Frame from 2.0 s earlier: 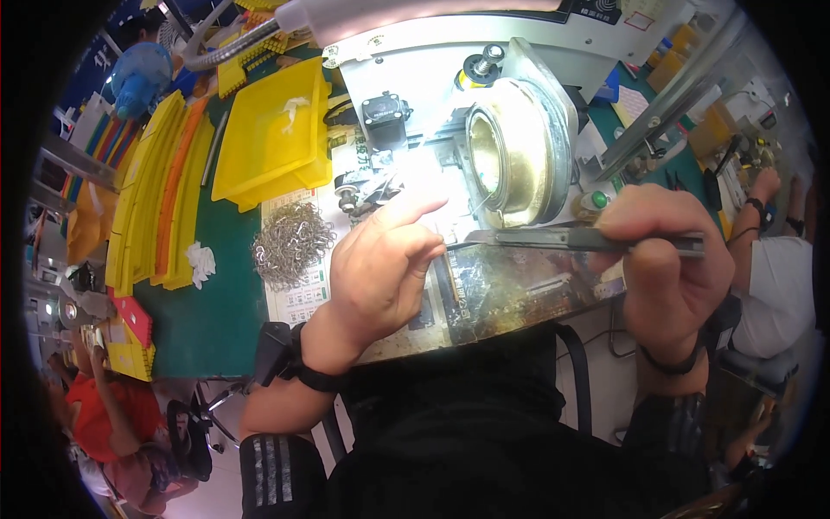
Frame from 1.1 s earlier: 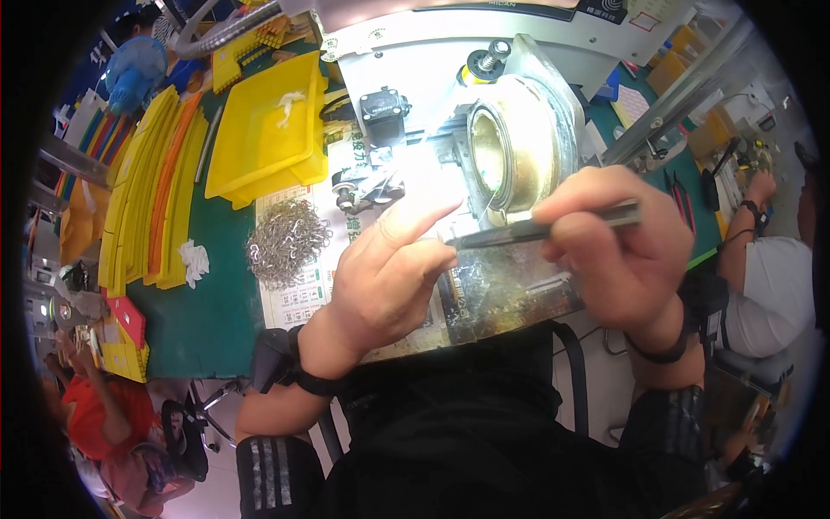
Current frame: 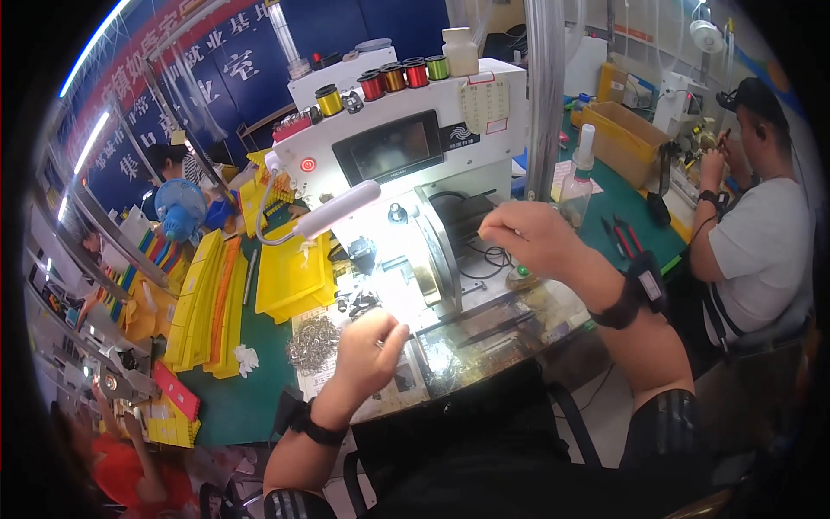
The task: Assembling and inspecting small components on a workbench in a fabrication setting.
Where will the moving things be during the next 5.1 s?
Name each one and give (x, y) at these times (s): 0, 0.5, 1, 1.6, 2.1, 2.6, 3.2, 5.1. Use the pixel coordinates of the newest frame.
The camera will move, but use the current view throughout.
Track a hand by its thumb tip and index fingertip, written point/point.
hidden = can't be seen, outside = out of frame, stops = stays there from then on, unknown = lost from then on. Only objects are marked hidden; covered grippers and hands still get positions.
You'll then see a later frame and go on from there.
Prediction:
small fishing hook with thin line: (411, 333) (508, 315) (482, 317) (444, 321) (448, 314) hidden hidden hidden
left hand: (404, 333)/(397, 337) (501, 319)/(500, 314) (422, 323)/(436, 332) (432, 313)/(461, 308) (439, 326)/(436, 319) (381, 329)/(382, 330) (390, 340)/(390, 340) (483, 376)/(485, 350)
right hand: (488, 233)/(490, 234) (517, 312)/(525, 307) (534, 253)/(530, 235) (474, 343)/(473, 339) (469, 321)/(458, 308) outside outside (706, 307)/(696, 312)

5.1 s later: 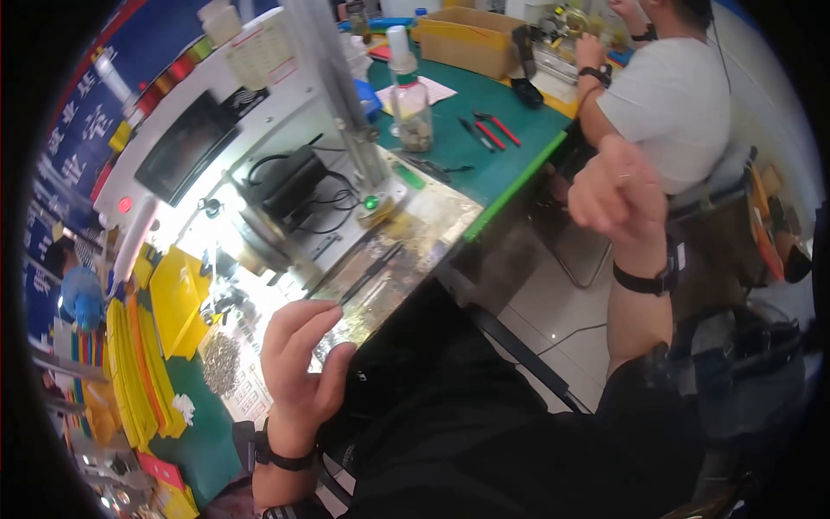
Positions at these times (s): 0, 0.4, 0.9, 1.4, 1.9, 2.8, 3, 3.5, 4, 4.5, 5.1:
slim dark utility knife: (370, 272) (370, 272) (370, 272) (370, 272) (359, 327) (347, 413) (348, 413) (348, 412) (351, 413) (364, 410) (359, 417)
thin metal blade: (447, 169) (447, 169) (447, 169) (447, 169) (447, 169) (429, 159) (425, 157) (429, 159) (414, 145) (437, 163) (368, 267)
left hand: (350, 341)/(335, 312) (457, 284)/(461, 229) (453, 285)/(458, 228) (422, 386)/(425, 373) (363, 393)/(359, 373) (322, 398)/(341, 395) (324, 397)/(343, 394) (324, 396)/(343, 395) (330, 398)/(349, 396) stops
right hand: (609, 173)/(597, 182) (503, 225)/(499, 231) (494, 225)/(492, 231) (462, 256)/(457, 242) (381, 334)/(374, 327) (435, 164)/(443, 160) (437, 160)/(443, 158) (440, 164)/(447, 163) (430, 153)/(423, 146) (443, 147)/(438, 140) (372, 249)/(365, 242)

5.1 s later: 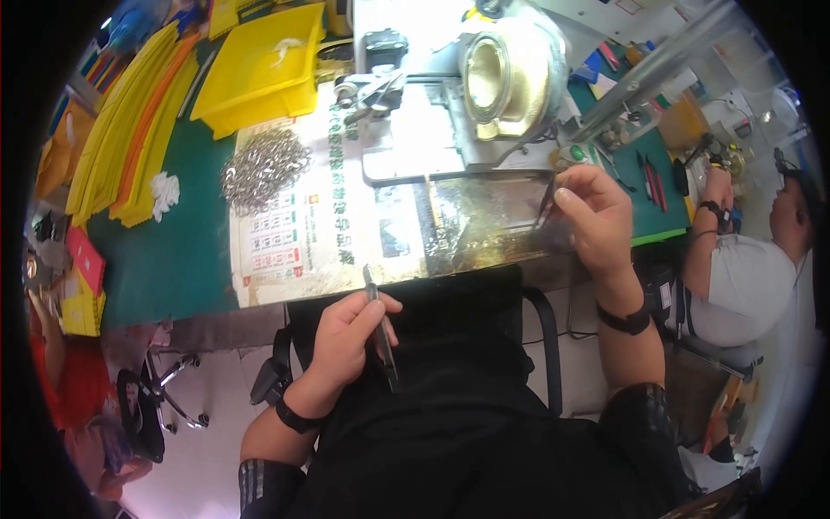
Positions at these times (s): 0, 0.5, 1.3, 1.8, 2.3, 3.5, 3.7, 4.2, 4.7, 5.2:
slim dark utility knife: (381, 330) (372, 327) (374, 330) (375, 331) (374, 330) (377, 325) (376, 331) (383, 333) (363, 337) (368, 338)
thin metal blade: (546, 202) (623, 145) hidden hidden hidden hidden hidden hidden hidden hidden
flat metal blade piece: (615, 162) (615, 162) (615, 162) (604, 147) (601, 146) (600, 150) (600, 153) (450, 291) (337, 292) (295, 294)
right hand: (563, 191)/(559, 180) (628, 146)/(628, 142) (605, 166)/(606, 166) (584, 148)/(589, 151) (583, 154)/(593, 157) (586, 154)/(591, 153) (591, 153)/(596, 154) (502, 299)/(490, 285) (420, 289)/(402, 273) (378, 282)/(355, 272)

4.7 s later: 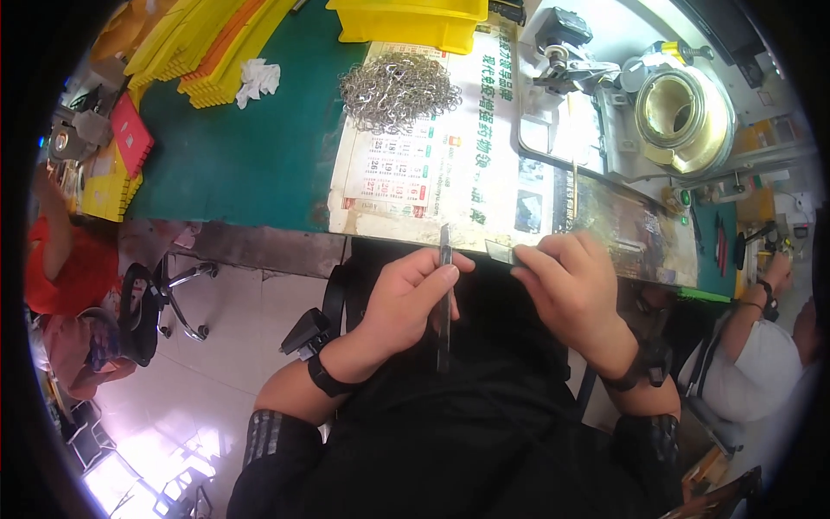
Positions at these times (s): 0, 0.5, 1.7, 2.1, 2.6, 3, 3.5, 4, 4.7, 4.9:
flat metal blade piece: (502, 252) (469, 241) (458, 235) (458, 239) (464, 245) (460, 237) (458, 244) (465, 242) (458, 252) (459, 239)
left hand: (451, 267)/(469, 268) (454, 265)/(472, 271) (444, 257)/(463, 275) (449, 261)/(465, 277) (449, 261)/(466, 277) (447, 264)/(466, 279) (442, 255)/(469, 286) (447, 259)/(477, 285) (443, 257)/(463, 290) (444, 258)/(463, 291)
right hand: (532, 271)/(527, 250) (496, 250)/(486, 233) (474, 233)/(480, 238) (476, 238)/(474, 232) (484, 249)/(480, 244) (480, 235)/(477, 231) (482, 245)/(476, 239) (485, 245)/(480, 239) (475, 251)/(471, 244) (476, 240)/(472, 232)

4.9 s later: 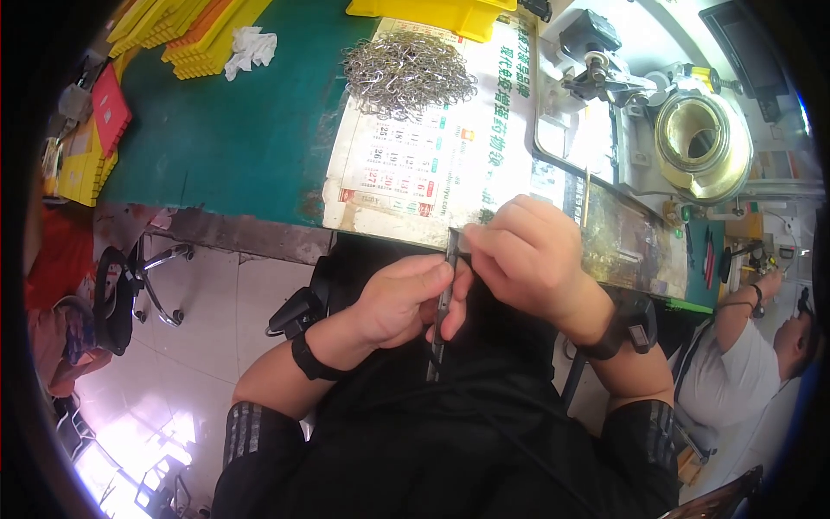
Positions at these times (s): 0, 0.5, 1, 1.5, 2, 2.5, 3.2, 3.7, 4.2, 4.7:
slim dark utility knife: (442, 305) (443, 304) (443, 302) (442, 305) (442, 301) (366, 293) (268, 398) (272, 392) (291, 384) (286, 383)
flat metal blade piece: (462, 240) (461, 238) (462, 235) (455, 247) (467, 237) (475, 230) (315, 304) (225, 349) (255, 360) (249, 290)
left hand: (445, 260)/(462, 294) (449, 261)/(462, 293) (448, 260)/(461, 292) (449, 262)/(462, 292) (449, 262)/(464, 298) (357, 286)/(408, 271) (241, 376)/(292, 378) (252, 373)/(301, 376) (277, 356)/(303, 355) (281, 359)/(302, 360)
right hand: (479, 242)/(477, 234) (478, 239)/(478, 232) (477, 235)/(478, 232) (475, 244)/(482, 247) (488, 240)/(480, 228) (508, 241)/(496, 220) (247, 282)/(224, 282) (250, 323)/(228, 328) (276, 343)/(249, 340) (271, 287)/(253, 282)

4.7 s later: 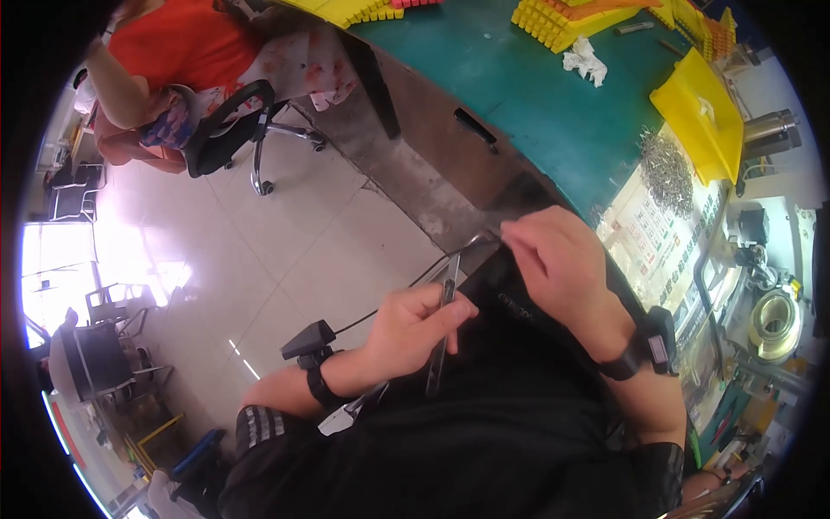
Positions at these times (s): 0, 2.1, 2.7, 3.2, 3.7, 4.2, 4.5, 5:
slim dark utility knife: (442, 326) (598, 332) (603, 333) (589, 313) (623, 337) (625, 325) stops
flat metal blade piece: (494, 230) (657, 297) (635, 311) (689, 371) (737, 392) (722, 379) stops
left hand: (465, 303)/(469, 315) (626, 306)/(624, 330) (622, 306)/(624, 328) (601, 323)/(594, 331) (623, 349)/(638, 330) (633, 329)/(636, 324) stops
right hand: (514, 242)/(512, 228) (664, 311)/(671, 309) (644, 320)/(653, 321) (692, 377)/(706, 376) (733, 404)/(738, 399) (718, 392)/(718, 389) (727, 386)/(726, 383) (713, 390)/(709, 390)

